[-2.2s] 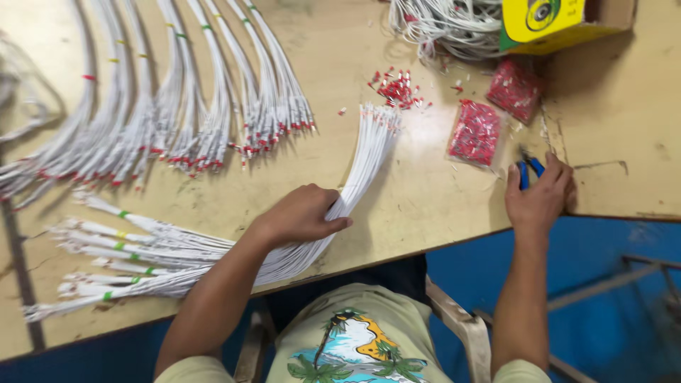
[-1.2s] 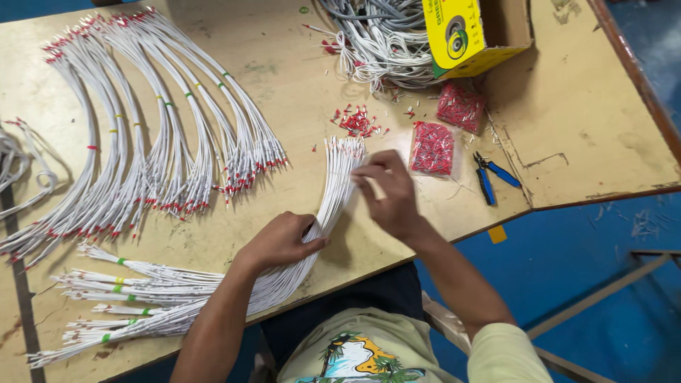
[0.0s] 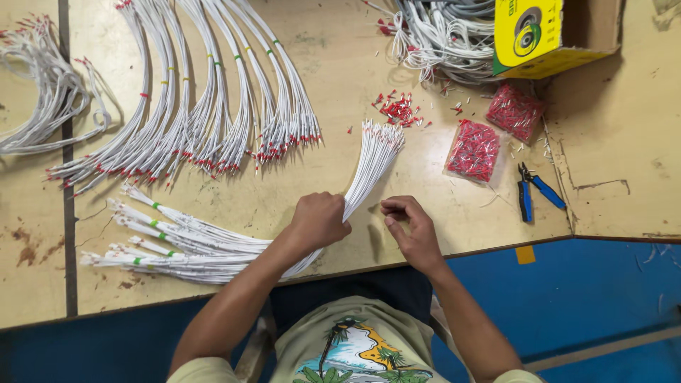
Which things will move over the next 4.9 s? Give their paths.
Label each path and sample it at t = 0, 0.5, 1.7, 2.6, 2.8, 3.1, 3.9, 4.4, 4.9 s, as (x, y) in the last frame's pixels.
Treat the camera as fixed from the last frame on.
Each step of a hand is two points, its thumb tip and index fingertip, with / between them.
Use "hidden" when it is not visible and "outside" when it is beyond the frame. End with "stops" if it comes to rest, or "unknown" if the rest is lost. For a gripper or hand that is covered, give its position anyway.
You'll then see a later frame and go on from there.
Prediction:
large bundle of white wires: (279, 255) (273, 263) (283, 267) (281, 266) (284, 264) (286, 265) (297, 276) (301, 278) (303, 281)
left hand: (342, 225)/(333, 217) (338, 228)/(329, 221) (341, 237)/(330, 229) (346, 236)/(337, 229) (345, 239)/(335, 232) (348, 243)/(336, 237) (391, 233)/(382, 239) stops
right hand: (386, 219)/(385, 205) (374, 231)/(371, 218) (377, 231)/(374, 217) (382, 228)/(380, 210) (393, 218)/(392, 197) (407, 191)/(377, 172) (460, 137)/(403, 131) (440, 170)/(406, 132) (425, 158)/(407, 160)

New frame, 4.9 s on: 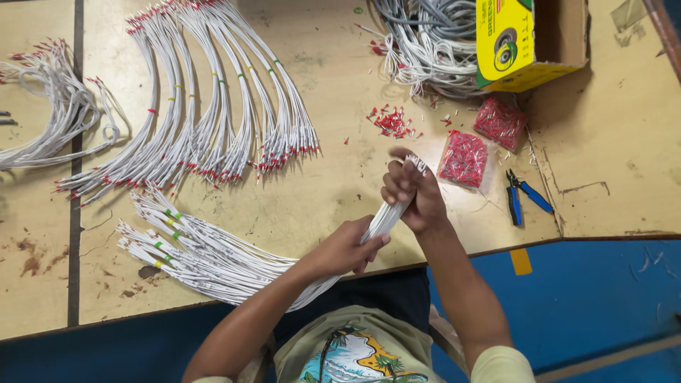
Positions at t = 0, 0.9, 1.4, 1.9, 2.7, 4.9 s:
large bundle of white wires: (303, 282) (270, 300) outside outside (602, 361) (444, 300)
left hand: (389, 236)/(379, 241) (320, 285)/(310, 264) outside (454, 329)/(459, 312) (387, 308)/(388, 300) (424, 342)/(436, 286)
right hand: (418, 162)/(401, 165) (535, 362)/(518, 319) unknown

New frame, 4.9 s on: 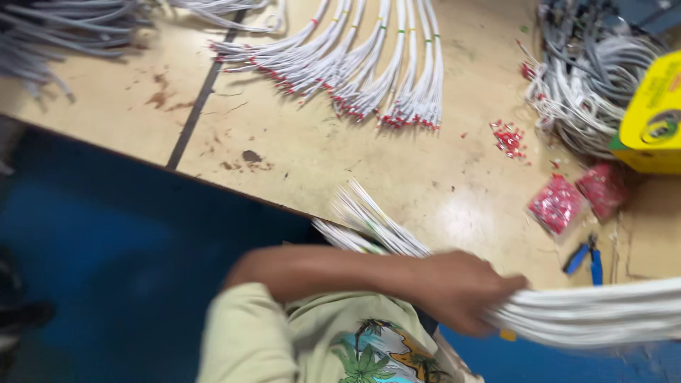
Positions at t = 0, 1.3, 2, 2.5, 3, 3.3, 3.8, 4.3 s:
large bundle of white wires: (500, 309) (318, 204) (311, 201) (331, 218) (324, 221) (333, 218) (348, 209) (355, 201)
left hand: (483, 331)/(512, 292) (368, 229)/(374, 186) (439, 196)/(440, 183) (461, 193)/(447, 180) (457, 191)/(445, 182) (456, 191)/(447, 180) (462, 184)/(453, 175) (465, 181)/(455, 173)
right hand: (671, 200)/(661, 232) (460, 161)/(463, 161) (496, 154)/(489, 149) (481, 135)/(468, 140) (478, 141)/(464, 148) (478, 141)/(464, 150) (482, 136)/(466, 143) (485, 129)/(467, 139)

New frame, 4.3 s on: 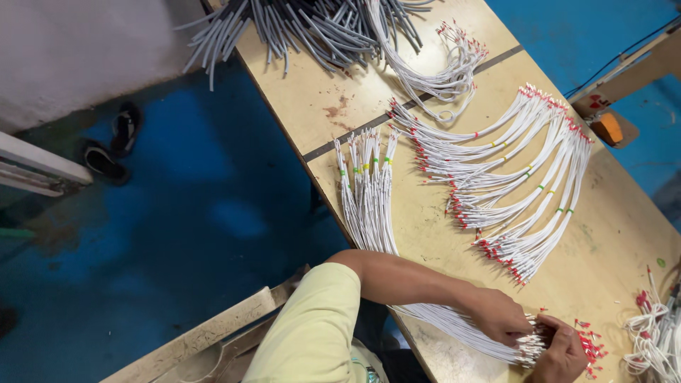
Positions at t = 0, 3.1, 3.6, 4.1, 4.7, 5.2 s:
right hand: (570, 325)/(544, 318) (582, 337)/(563, 333) (567, 343)/(549, 336) (564, 340)/(538, 326) (478, 326)/(492, 315) (484, 326)/(493, 318)

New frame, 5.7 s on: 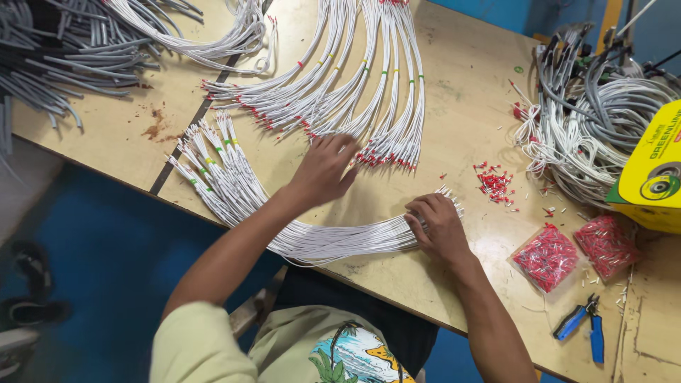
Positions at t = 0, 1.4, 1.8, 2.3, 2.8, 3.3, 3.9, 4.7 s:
bunch of red-tipped white wires with green tape: (394, 74) (378, 77) (371, 74) stops
thin white wire bundle with green tape: hidden hidden hidden hidden hidden hidden (297, 257) (297, 280)
left hand: (355, 168)/(358, 148) (402, 103)/(401, 86) (391, 102)/(391, 86) (372, 98)/(377, 77) (281, 214)/(288, 203) (228, 182)/(242, 170) (199, 207)/(208, 192) (234, 261)/(235, 249)

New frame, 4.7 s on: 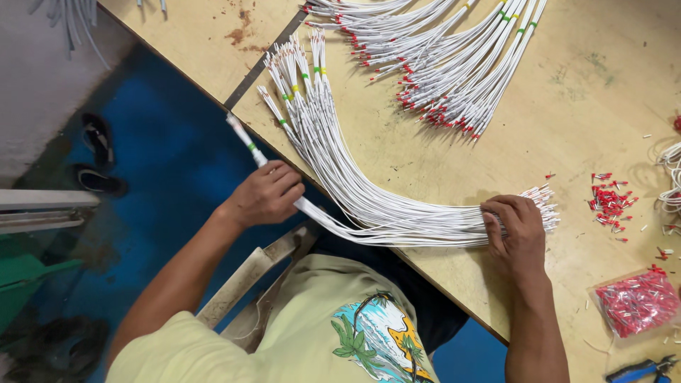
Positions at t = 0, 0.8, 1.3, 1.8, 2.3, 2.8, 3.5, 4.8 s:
thin white wire bundle with green tape: (351, 236) (353, 250) (371, 220) (380, 192) (380, 188) (388, 194) (395, 200) hidden
left hand: (293, 198)/(298, 188) (295, 205)/(293, 198) (316, 206)/(331, 180) (328, 173)/(324, 166) (281, 122)/(293, 107) (366, 197)/(381, 185) (437, 252)/(467, 225) (531, 198)/(527, 208)
right hand: (486, 212)/(486, 205) (395, 251)/(395, 240) (441, 256)/(459, 266) (493, 253)/(503, 256) (479, 248)/(490, 254) (478, 249)/(489, 251) (493, 251)/(504, 248) (565, 204)/(571, 189)

